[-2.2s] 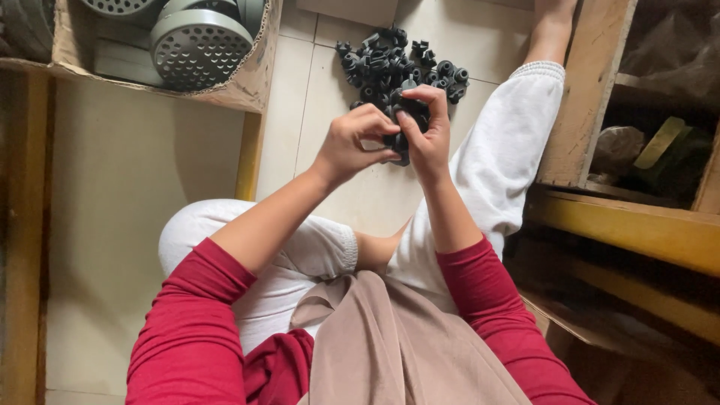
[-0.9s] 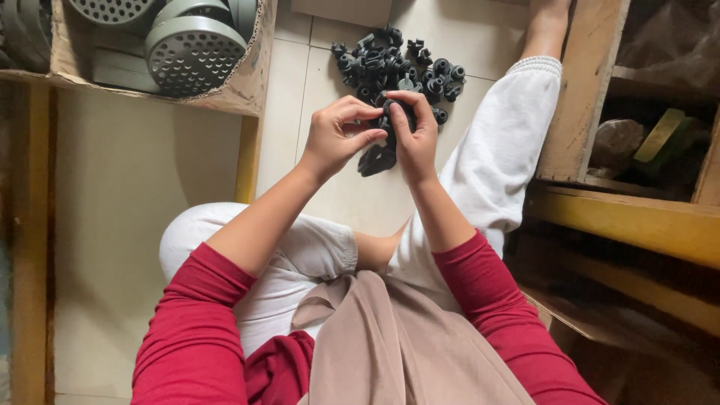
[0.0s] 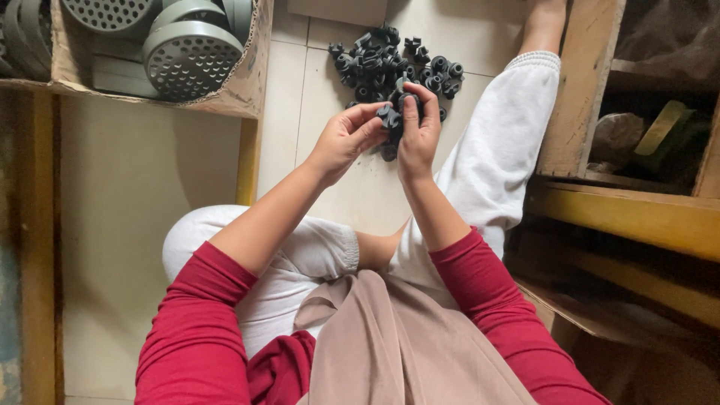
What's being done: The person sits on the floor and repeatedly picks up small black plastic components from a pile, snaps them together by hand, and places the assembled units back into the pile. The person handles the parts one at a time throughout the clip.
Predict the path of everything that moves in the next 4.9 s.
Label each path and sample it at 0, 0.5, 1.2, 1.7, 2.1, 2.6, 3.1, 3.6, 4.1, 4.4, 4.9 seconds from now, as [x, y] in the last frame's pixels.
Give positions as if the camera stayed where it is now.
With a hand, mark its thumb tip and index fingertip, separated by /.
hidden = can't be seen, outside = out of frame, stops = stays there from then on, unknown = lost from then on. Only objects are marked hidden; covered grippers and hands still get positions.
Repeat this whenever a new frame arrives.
dark grey wiping cloth: [403, 121] [422, 124] [430, 119] [417, 101] [376, 138] [380, 126] [394, 124] [382, 121] [394, 117] [391, 107] [374, 133]
small black plastic part: [388, 117] [358, 31] hidden hidden hidden hidden hidden hidden hidden hidden hidden
small black plastic part: hidden hidden [338, 66] [352, 87] [355, 116] [359, 114] [369, 119] [363, 122] [369, 117] [370, 117] [356, 96]
left hand: [380, 119]/[388, 104] [354, 9]/[355, 20] [323, 77]/[339, 55] [356, 103]/[348, 66] [361, 128]/[355, 101] [364, 123]/[351, 111] [366, 125]/[367, 109] [361, 132]/[361, 116] [364, 129]/[369, 107] [361, 125]/[366, 109] [351, 106]/[351, 88]
right hand: [412, 98]/[409, 82] [452, 93]/[448, 86] [452, 96]/[448, 89] [408, 94]/[413, 69] [371, 123]/[370, 107] [374, 122]/[373, 112] [389, 111]/[399, 102] [375, 120]/[371, 116] [383, 119]/[382, 113] [387, 111]/[378, 107] [377, 116]/[375, 112]

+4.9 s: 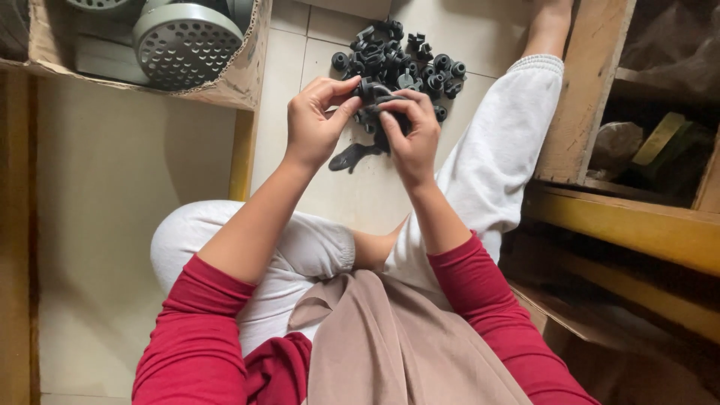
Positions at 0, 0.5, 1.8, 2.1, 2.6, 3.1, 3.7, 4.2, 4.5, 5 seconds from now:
dark grey wiping cloth: [380, 129] [404, 121] [396, 115] [409, 106] [387, 111] [373, 101] [385, 100] [384, 160] [397, 119] [400, 100]
small black plastic part: [364, 90] [390, 121] [379, 115] [390, 123] [370, 109] [362, 120] [365, 109] [387, 139] [379, 111] [375, 111]
left hand: [358, 100]/[359, 81] [380, 123]/[390, 105] [372, 116]/[378, 104] [380, 124]/[388, 112] [376, 121]/[372, 95] [367, 133]/[357, 111] [365, 109]/[360, 104] [382, 144]/[390, 134] [380, 120]/[375, 110] [362, 108]/[374, 106]
right hand: [385, 112]/[383, 107] [419, 94]/[417, 88] [397, 102]/[395, 100] [419, 94]/[417, 88] [387, 104]/[381, 92] [382, 107]/[361, 85] [373, 113]/[364, 86] [384, 121]/[378, 110] [391, 107]/[386, 92] [397, 111]/[385, 94]

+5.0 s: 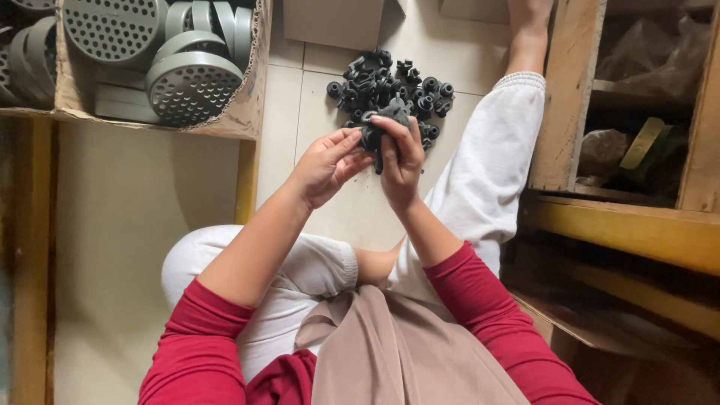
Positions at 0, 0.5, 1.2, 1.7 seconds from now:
dark grey wiping cloth: [389, 126] [401, 136] [411, 130] [397, 134]
right hand: [387, 135]/[375, 121] [383, 137]/[391, 112] [393, 132]/[407, 104] [380, 135]/[390, 117]

